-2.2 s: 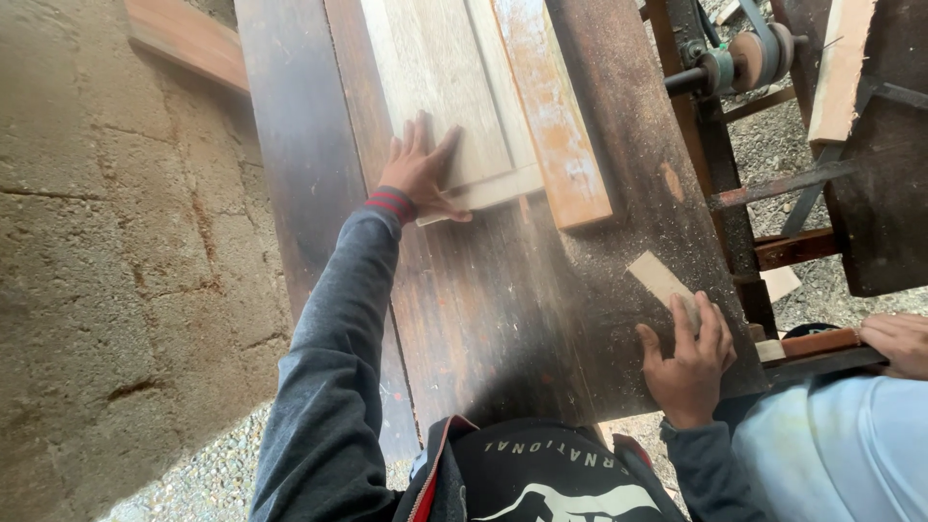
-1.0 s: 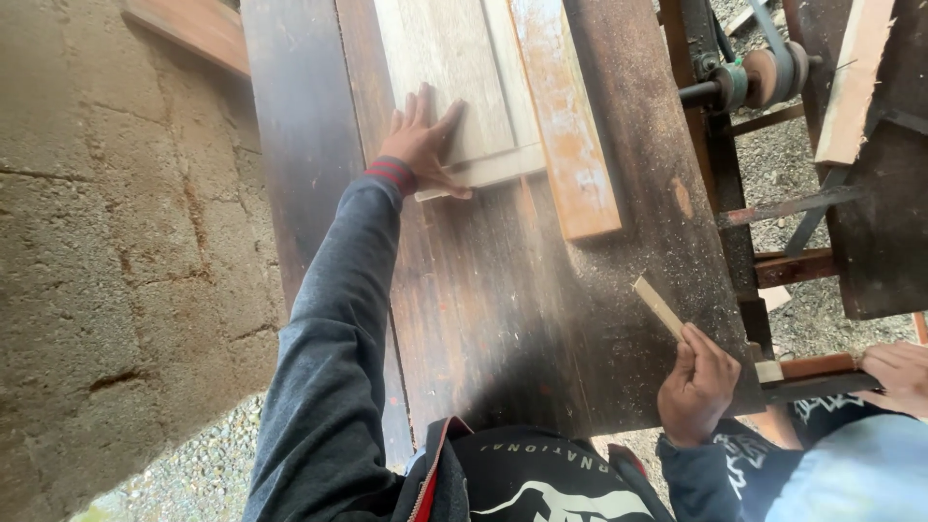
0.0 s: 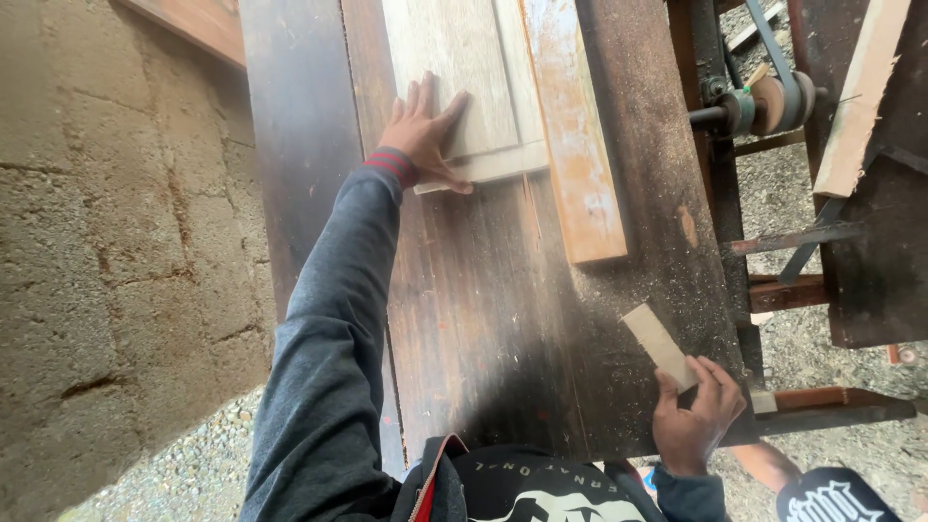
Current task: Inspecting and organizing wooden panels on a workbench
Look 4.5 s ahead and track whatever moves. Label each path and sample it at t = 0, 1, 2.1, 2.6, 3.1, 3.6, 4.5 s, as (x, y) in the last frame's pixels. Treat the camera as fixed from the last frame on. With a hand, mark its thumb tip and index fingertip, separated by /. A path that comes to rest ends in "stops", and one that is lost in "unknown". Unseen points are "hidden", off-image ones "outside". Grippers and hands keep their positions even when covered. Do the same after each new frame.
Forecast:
pale raised wooden panel: (460, 73) (448, 63) (428, 13) outside (311, 9) (272, 193) (367, 343)
small flat wooden push stick: (660, 347) (569, 168) (539, 99) (517, 36) outside (811, 141) (693, 338)
left hand: (468, 197)/(466, 90) (458, 182)/(456, 72) (442, 121)/(436, 16) (428, 67)/outside (362, 112)/(323, 26) (369, 359)/(328, 276) (326, 357)/(290, 369)
right hand: (658, 372)/(691, 361) (584, 188)/(586, 169) (554, 115)/(555, 113) (539, 42)/(537, 48) outside (863, 182)/(850, 215) (590, 447)/(589, 427)

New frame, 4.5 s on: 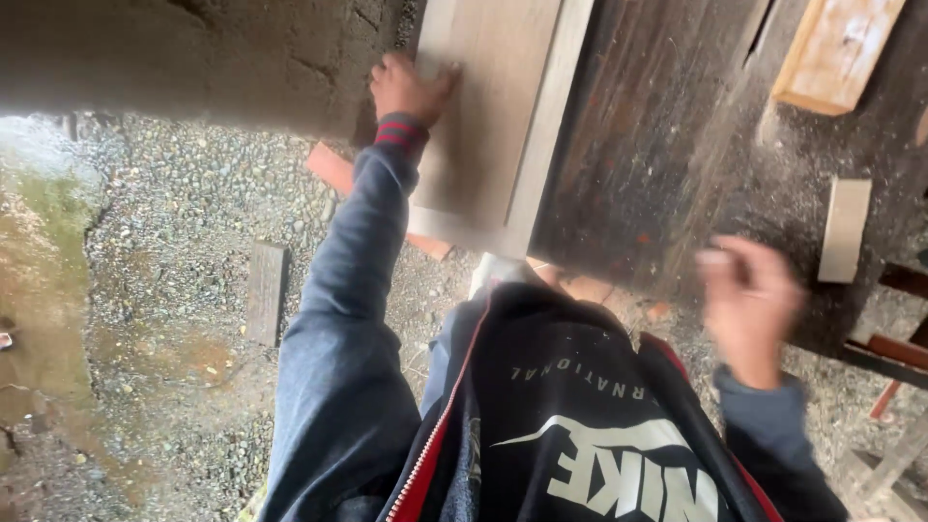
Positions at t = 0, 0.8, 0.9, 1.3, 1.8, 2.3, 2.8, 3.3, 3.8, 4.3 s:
pale raised wooden panel: (497, 80) (655, 116) (665, 123) (591, 64) (524, 114) (544, 64) (576, 39) (597, 11) outside outside
left hand: (455, 66)/(403, 68) (579, 42)/(594, 29) unknown
right hand: (709, 259)/(717, 243) (724, 296)/(709, 284) (725, 287)/(700, 270) (790, 260)/(730, 240) (581, 205)/(641, 146) (607, 134)/(670, 60) (607, 83)/(687, 9) (616, 50)/outside (626, 27)/outside outside

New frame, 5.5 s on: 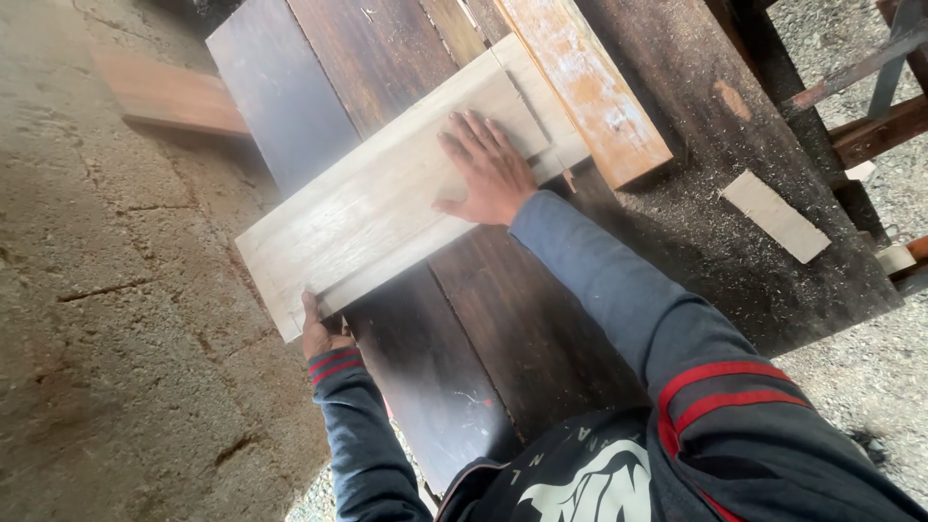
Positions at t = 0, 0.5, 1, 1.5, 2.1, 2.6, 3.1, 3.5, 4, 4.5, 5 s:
pale raised wooden panel: (418, 188) (403, 170) (393, 152) (365, 127) (311, 145) (152, 394) (173, 514) (471, 372) (466, 342) (432, 367) (397, 383)
left hand: (300, 282)/(315, 294) (293, 269)/(309, 278) (284, 250)/(301, 265) (269, 232)/(281, 239) (247, 268)/(268, 264) (149, 506)/outside unknown
right hand: (438, 208)/(439, 137) (426, 185)/(427, 114) (413, 167)/(415, 95) (386, 136)/(391, 63) (342, 140)/(316, 101) (315, 356)/(297, 322) outside/(358, 511) (480, 445)/(481, 432) (483, 459)/(506, 486) (448, 395)/(434, 349) (478, 385)/(466, 383)

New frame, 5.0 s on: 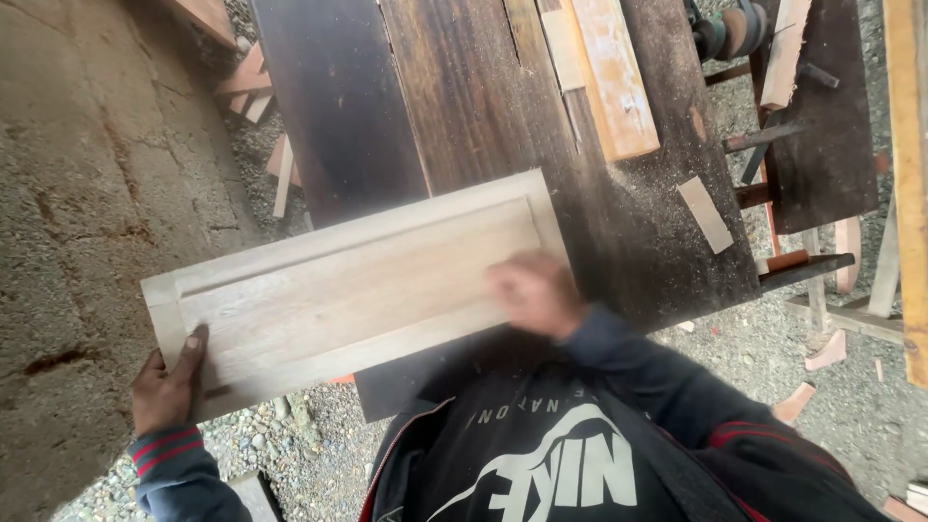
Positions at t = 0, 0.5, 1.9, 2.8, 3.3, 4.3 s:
pale raised wooden panel: (362, 290) (364, 293) (373, 289) (447, 196) (446, 170) (439, 123)
left hand: (200, 336)/(195, 343) (200, 331)/(194, 339) (213, 324)/(205, 341) (266, 229)/(254, 250) (250, 207)/(242, 231) (248, 155)/(234, 181)
right hand: (502, 275)/(490, 272) (606, 106)/(587, 87) (640, 236)/(635, 245) (494, 221)/(505, 164) (479, 197)/(501, 139) (465, 150)/(486, 93)

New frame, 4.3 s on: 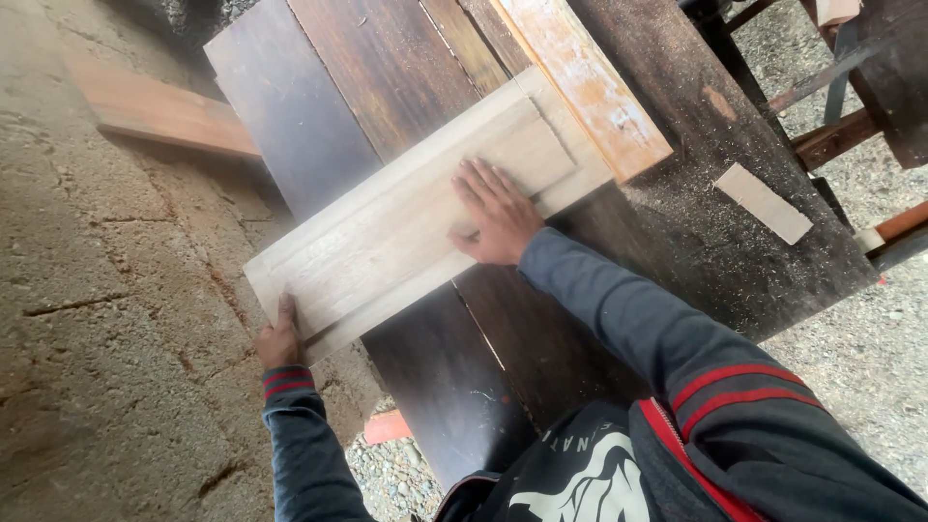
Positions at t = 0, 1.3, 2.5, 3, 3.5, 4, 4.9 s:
pale raised wooden panel: (431, 210) (410, 172) (306, 112) (326, 240) (352, 300) (350, 303) (320, 433)
small flat wooden push stick: (764, 203) (764, 203) (764, 203) (764, 203) (796, 145) (576, 97) (719, 238)
left hand: (289, 293)/(290, 311) (272, 251)/(274, 271) (235, 243)/(247, 262) (256, 376)/(281, 394) (287, 427)/(309, 452) (287, 428)/(315, 451) outside
right hand: (453, 236)/(453, 181) (427, 194)/(428, 137) (326, 155)/(298, 113) (603, 315)/(608, 314) (786, 192)/(809, 182) (585, 119)/(580, 99) (744, 247)/(762, 211)

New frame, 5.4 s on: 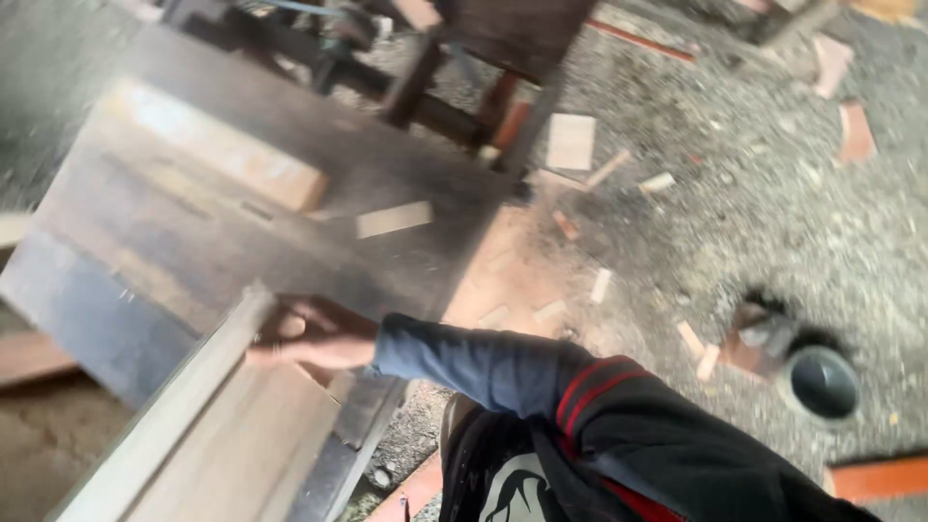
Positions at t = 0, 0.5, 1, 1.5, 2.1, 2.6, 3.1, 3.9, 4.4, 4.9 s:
pale raised wooden panel: (203, 442) (528, 323) (755, 249) outside outside outside outside hidden hidden hidden
small flat wooden push stick: (394, 219) (394, 219) (394, 219) (394, 219) (394, 219) (394, 219) (394, 219) (394, 219) (413, 196) (619, 180)
reddish wooden board with a knot: hidden hidden hidden hidden outside outside outside outside (707, 452) (422, 325)
right hand: (255, 357)/(265, 354) (813, 249)/(788, 268) outside outside outside outside outside outside (552, 217)/(511, 191) (624, 177)/(649, 153)

